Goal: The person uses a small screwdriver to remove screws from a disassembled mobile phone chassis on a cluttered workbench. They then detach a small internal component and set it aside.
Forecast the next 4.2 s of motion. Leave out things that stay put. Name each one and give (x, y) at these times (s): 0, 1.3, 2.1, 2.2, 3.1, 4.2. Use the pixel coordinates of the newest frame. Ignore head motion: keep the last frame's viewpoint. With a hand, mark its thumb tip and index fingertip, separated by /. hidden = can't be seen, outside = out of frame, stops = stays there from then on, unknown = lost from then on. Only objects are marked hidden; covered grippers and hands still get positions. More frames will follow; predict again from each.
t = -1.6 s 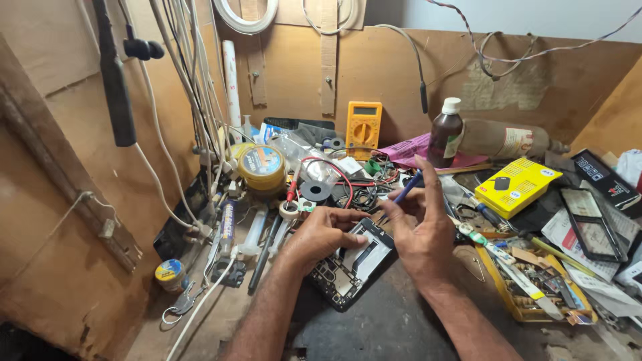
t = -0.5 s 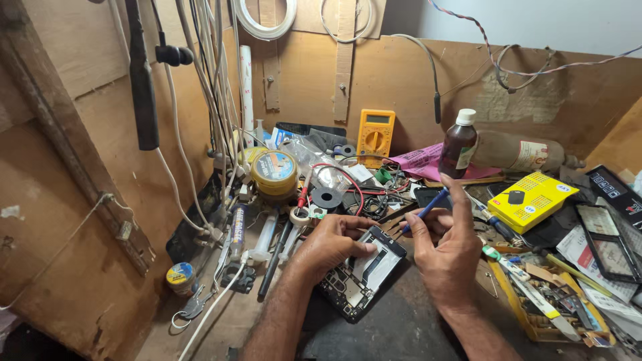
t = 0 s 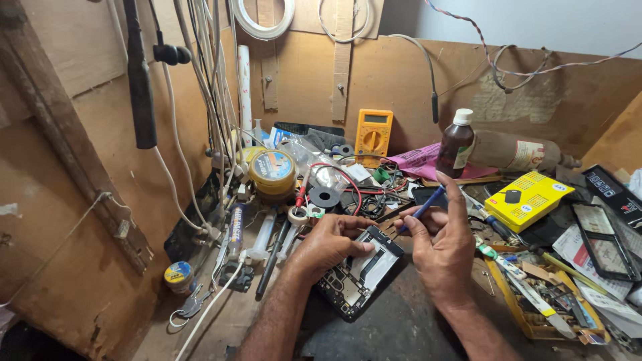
small blue screwdriver: (420, 211) (426, 224) (425, 226) (427, 227) stops
left hand: (373, 251)/(377, 228) (379, 259)/(385, 236) stops
right hand: (406, 217)/(437, 173) (404, 231)/(438, 191) (403, 238)/(437, 197) (404, 234)/(438, 194) (419, 230)/(444, 190) (426, 224)/(442, 193)

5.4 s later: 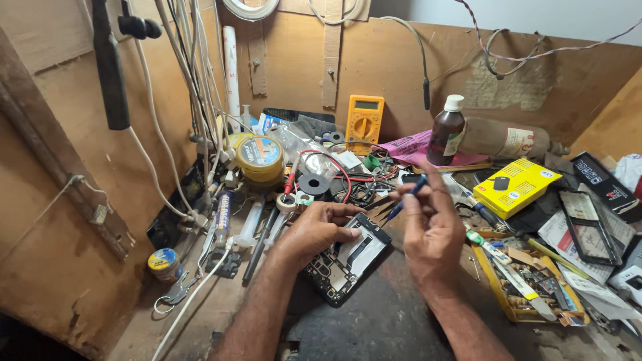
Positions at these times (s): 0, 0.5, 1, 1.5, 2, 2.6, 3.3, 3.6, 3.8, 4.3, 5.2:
small blue screwdriver: (405, 201) (407, 201) (420, 198) (417, 196) (410, 200) (410, 201) stops
left hand: (360, 237)/(366, 214) (361, 236)/(367, 215) (355, 231)/(360, 211) stops
right hand: (402, 199)/(418, 166) (398, 203)/(430, 160) (409, 201)/(449, 163) (404, 202)/(441, 164) (398, 205)/(432, 167) (396, 206)/(429, 168) (393, 208)/(426, 171) (394, 209)/(426, 172) (394, 209)/(426, 173) (395, 209)/(427, 173) (394, 210)/(423, 167)

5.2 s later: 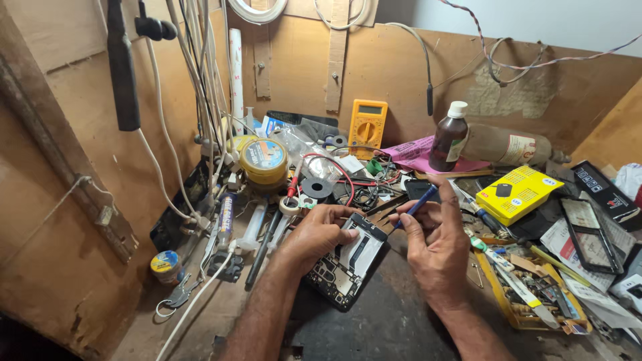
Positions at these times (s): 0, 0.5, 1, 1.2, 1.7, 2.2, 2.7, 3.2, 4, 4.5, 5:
small blue screwdriver: (414, 208) (411, 210) (429, 203) (427, 204) (421, 201) (410, 201) (406, 203) (407, 204) (408, 206) (408, 205) (402, 206)
right hand: (401, 214)/(432, 171) (394, 219)/(429, 176) (413, 207)/(453, 172) (410, 207)/(451, 172) (404, 206)/(445, 169) (395, 207)/(429, 168) (387, 209)/(424, 169) (391, 211)/(420, 171) (390, 215)/(427, 173) (387, 214)/(424, 171) (386, 212)/(415, 172)

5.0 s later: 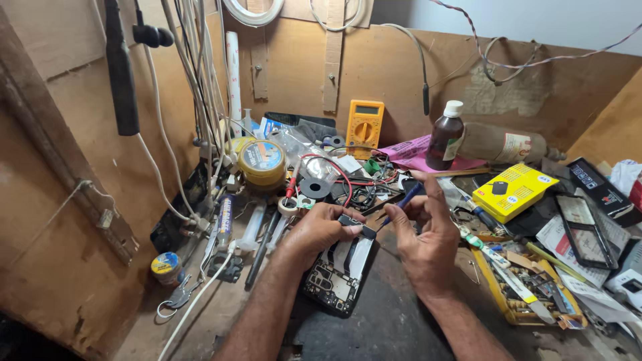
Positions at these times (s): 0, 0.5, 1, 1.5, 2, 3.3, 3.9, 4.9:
small blue screwdriver: (402, 204) (403, 204) (405, 202) (408, 206) (415, 206) (402, 212) (394, 216) (394, 209)
right hand: (386, 209)/(415, 169) (394, 206)/(417, 168) (393, 208)/(418, 172) (396, 204)/(417, 173) (408, 209)/(441, 168) (390, 217)/(417, 180) (379, 223)/(403, 186) (381, 220)/(406, 178)

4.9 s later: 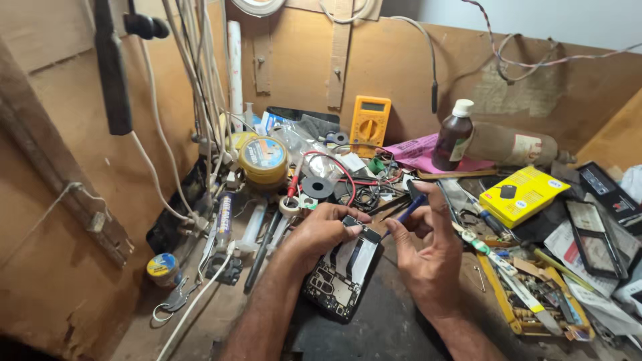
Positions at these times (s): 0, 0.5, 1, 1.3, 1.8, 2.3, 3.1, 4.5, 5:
disassembled phone chassis: (342, 269) (342, 269) (344, 269) (344, 270) (345, 270) (344, 270) (359, 264) hidden hidden
small blue screwdriver: (404, 216) (409, 216) (410, 216) (415, 217) (413, 218) (414, 218) (445, 220) (443, 229) (440, 229)
left hand: (360, 231)/(369, 225) (359, 234)/(367, 226) (362, 233)/(368, 222) (362, 236)/(368, 222) (362, 235)/(366, 222) (362, 234)/(367, 223) (374, 258)/(382, 220) (369, 250)/(391, 236) (369, 257)/(385, 248)
right hand: (390, 227)/(419, 183) (399, 224)/(428, 181) (398, 221)/(421, 184) (407, 221)/(429, 183) (399, 220)/(425, 184) (404, 225)/(435, 179) (444, 220)/(475, 190) (444, 224)/(468, 198) (440, 224)/(464, 199)

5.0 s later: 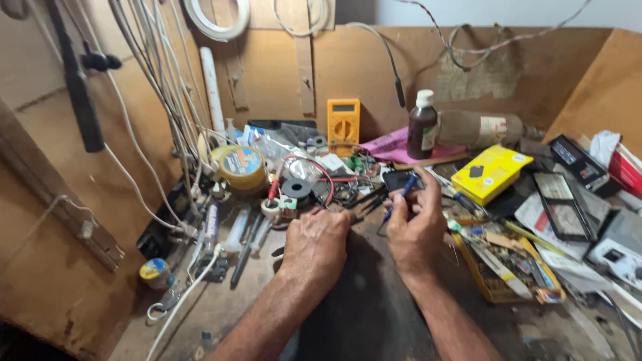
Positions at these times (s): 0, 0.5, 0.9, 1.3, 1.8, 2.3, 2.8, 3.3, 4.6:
disassembled phone chassis: hidden (325, 232) (336, 248) (359, 256) (356, 254) (327, 250) (323, 254) stops
small blue screwdriver: (399, 200) (404, 199) (402, 205) (404, 201) (414, 200) (396, 192) (378, 225) (377, 221) (371, 223)
left hand: (335, 233)/(351, 225) (339, 219)/(342, 200) (333, 201)/(342, 224) (372, 222)/(370, 243) (358, 219)/(352, 232) (333, 222)/(335, 217) (327, 226)/(328, 212) stops
right hand: (399, 195)/(417, 167) (403, 192)/(420, 169) (405, 193)/(422, 174) (404, 194)/(419, 176) (415, 192)/(432, 176) (390, 197)/(397, 180) (358, 247)/(368, 229) (360, 225)/(375, 220) (368, 226)/(372, 219)

